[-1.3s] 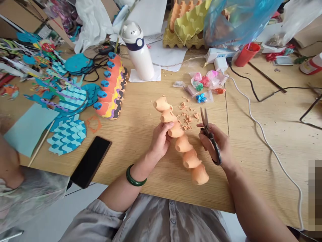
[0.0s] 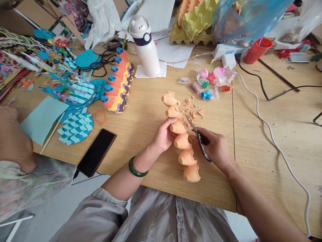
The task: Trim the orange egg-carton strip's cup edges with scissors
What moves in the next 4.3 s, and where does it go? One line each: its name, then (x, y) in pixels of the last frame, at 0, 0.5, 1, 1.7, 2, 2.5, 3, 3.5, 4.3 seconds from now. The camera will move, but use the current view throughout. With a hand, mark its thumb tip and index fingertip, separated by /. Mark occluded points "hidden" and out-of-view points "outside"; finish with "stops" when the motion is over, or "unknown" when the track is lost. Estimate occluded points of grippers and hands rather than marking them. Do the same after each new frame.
orange egg-carton strip: (181, 135) (181, 139) (186, 145) (191, 149) (189, 147) (178, 144) (177, 146) (178, 148) (184, 147)
black-handled scissors: (199, 137) (212, 135) (210, 134) (201, 137) (205, 138) (206, 140) (205, 135) (211, 138) (209, 138)
left hand: (177, 117)/(181, 117) (181, 119)/(181, 118) (188, 123)/(190, 122) (194, 130)/(194, 125) (190, 126)/(190, 124) (180, 114)/(187, 115) (180, 114)/(186, 122) (183, 117)/(189, 121) (187, 123)/(179, 117)
right hand: (194, 137)/(192, 131) (207, 132)/(198, 133) (204, 135)/(205, 126) (207, 138)/(200, 129) (198, 136)/(197, 135) (195, 140)/(195, 132) (199, 136)/(200, 127) (200, 134)/(196, 134) (201, 122)/(195, 139)

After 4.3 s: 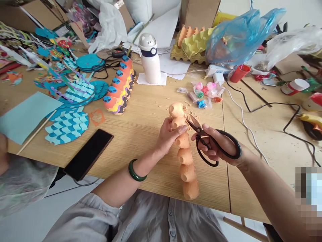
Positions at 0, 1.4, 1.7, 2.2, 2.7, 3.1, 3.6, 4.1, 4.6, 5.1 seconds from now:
orange egg-carton strip: (183, 148) (184, 149) (183, 149) (182, 149) (183, 149) (179, 152) (172, 154) (172, 159) (171, 164) (169, 161)
black-handled scissors: (207, 138) (204, 139) (204, 139) (202, 138) (206, 139) (203, 134) (207, 134) (239, 142) (239, 143) (242, 150)
left hand: (188, 125)/(179, 120) (188, 127)/(179, 120) (184, 125)/(182, 117) (183, 122)/(183, 120) (186, 126)/(183, 119) (185, 125)/(185, 126) (182, 122)/(187, 125) (190, 132)/(193, 140) (193, 142)/(195, 150) unknown
right hand: (201, 124)/(193, 140) (184, 134)/(204, 149) (187, 135)/(201, 147) (187, 136)/(198, 145) (186, 135)/(206, 149) (194, 133)/(197, 129) (197, 136)/(199, 130) (220, 148)/(218, 148) (222, 150)/(220, 150) (223, 155)/(231, 156)

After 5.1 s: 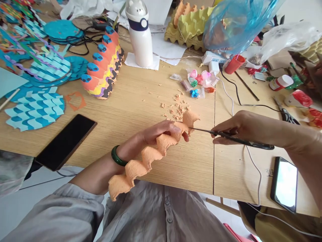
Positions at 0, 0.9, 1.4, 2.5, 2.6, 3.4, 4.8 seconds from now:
orange egg-carton strip: (158, 148) (154, 145) (161, 146) (163, 141) (163, 141) (159, 139) (128, 118)
black-handled scissors: (230, 138) (212, 124) (206, 125) (200, 126) (202, 125) (188, 135) (142, 91)
right hand: (212, 142)/(220, 144) (212, 121)/(208, 119) (205, 124)/(206, 121) (182, 123)/(192, 129) (186, 126)/(197, 128) (182, 119)/(178, 131) (144, 111)/(140, 98)

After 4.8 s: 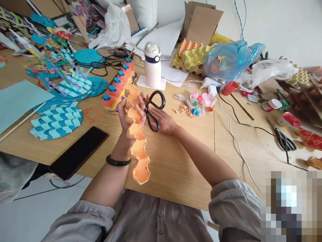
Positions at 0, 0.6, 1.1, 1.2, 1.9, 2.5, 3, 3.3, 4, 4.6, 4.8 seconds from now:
orange egg-carton strip: (137, 132) (139, 131) (139, 132) (139, 132) (156, 143) (166, 155) (171, 154) (169, 157) (171, 163) (170, 159) (172, 155)
black-handled scissors: (151, 110) (154, 111) (153, 110) (153, 111) (174, 130) (193, 148) (206, 138) (197, 141) (191, 141) (202, 140) (202, 145)
left hand: (124, 97)/(139, 91) (130, 98)/(140, 93) (130, 99)/(142, 93) (131, 99)/(143, 94) (156, 112)/(167, 110) (176, 126)/(186, 127) (179, 127)/(179, 127) (177, 126)/(182, 131) (184, 132)/(187, 138) (180, 127)/(182, 131) (180, 127)/(180, 128)
right hand: (150, 125)/(147, 114) (175, 123)/(171, 114) (151, 113)/(155, 103) (158, 111)/(164, 101) (197, 106)/(190, 113) (190, 141)/(186, 143) (205, 136)/(196, 134) (192, 141)/(192, 132) (190, 143)/(189, 132) (193, 140)/(192, 134) (205, 136)/(189, 143)

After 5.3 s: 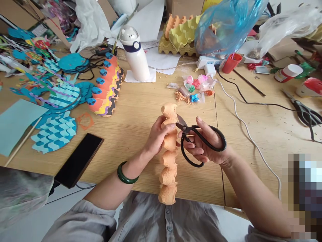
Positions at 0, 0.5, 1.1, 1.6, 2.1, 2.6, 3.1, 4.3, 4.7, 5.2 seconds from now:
orange egg-carton strip: (170, 151) (169, 151) (167, 154) (164, 155) (169, 155) (170, 156) (163, 153) (172, 125) (193, 126) (167, 130)
black-handled scissors: (195, 137) (194, 135) (194, 134) (195, 137) (198, 133) (196, 126) (197, 128) (221, 128) (224, 127) (220, 133)
left hand: (176, 123)/(172, 119) (175, 123)/(172, 117) (172, 120)/(176, 119) (173, 121)/(179, 120) (180, 128)/(177, 120) (183, 130)/(177, 121) (172, 120)/(178, 121) (193, 102)/(198, 103) (190, 135)/(206, 117) (183, 141)/(205, 123)
right hand: (193, 115)/(182, 138) (178, 112)/(179, 134) (180, 118)/(183, 132) (180, 130)/(188, 139) (191, 113)/(184, 130) (186, 103)/(183, 124) (188, 110)/(187, 127) (227, 115)/(210, 124) (222, 125)/(210, 120) (212, 135)/(203, 129)

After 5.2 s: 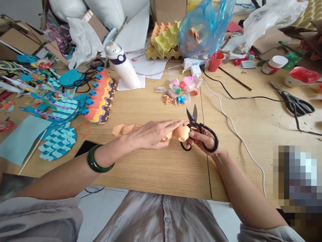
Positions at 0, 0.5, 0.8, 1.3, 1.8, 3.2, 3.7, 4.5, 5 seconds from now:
orange egg-carton strip: (150, 132) (158, 119) (156, 117) (143, 119) (147, 120) (141, 112) (144, 114) (147, 119) (146, 119)
black-handled scissors: (198, 130) (203, 126) (200, 126) (200, 128) (192, 139) (192, 133) (184, 138) (183, 142) (191, 134)
left hand: (167, 140)/(186, 122) (172, 141)/(173, 135) (165, 123)/(169, 124) (160, 123)/(159, 119) (157, 121)/(158, 120) (158, 123)/(156, 120) (163, 129)/(159, 121) (165, 133)/(163, 127) (164, 131)/(162, 125)
right hand: (189, 133)/(184, 128) (196, 123)/(195, 118) (194, 125)/(193, 119) (192, 127)/(189, 122) (191, 141)/(180, 142) (183, 135)/(182, 131) (185, 140)/(178, 131) (185, 140)/(183, 141) (183, 133)/(184, 130)

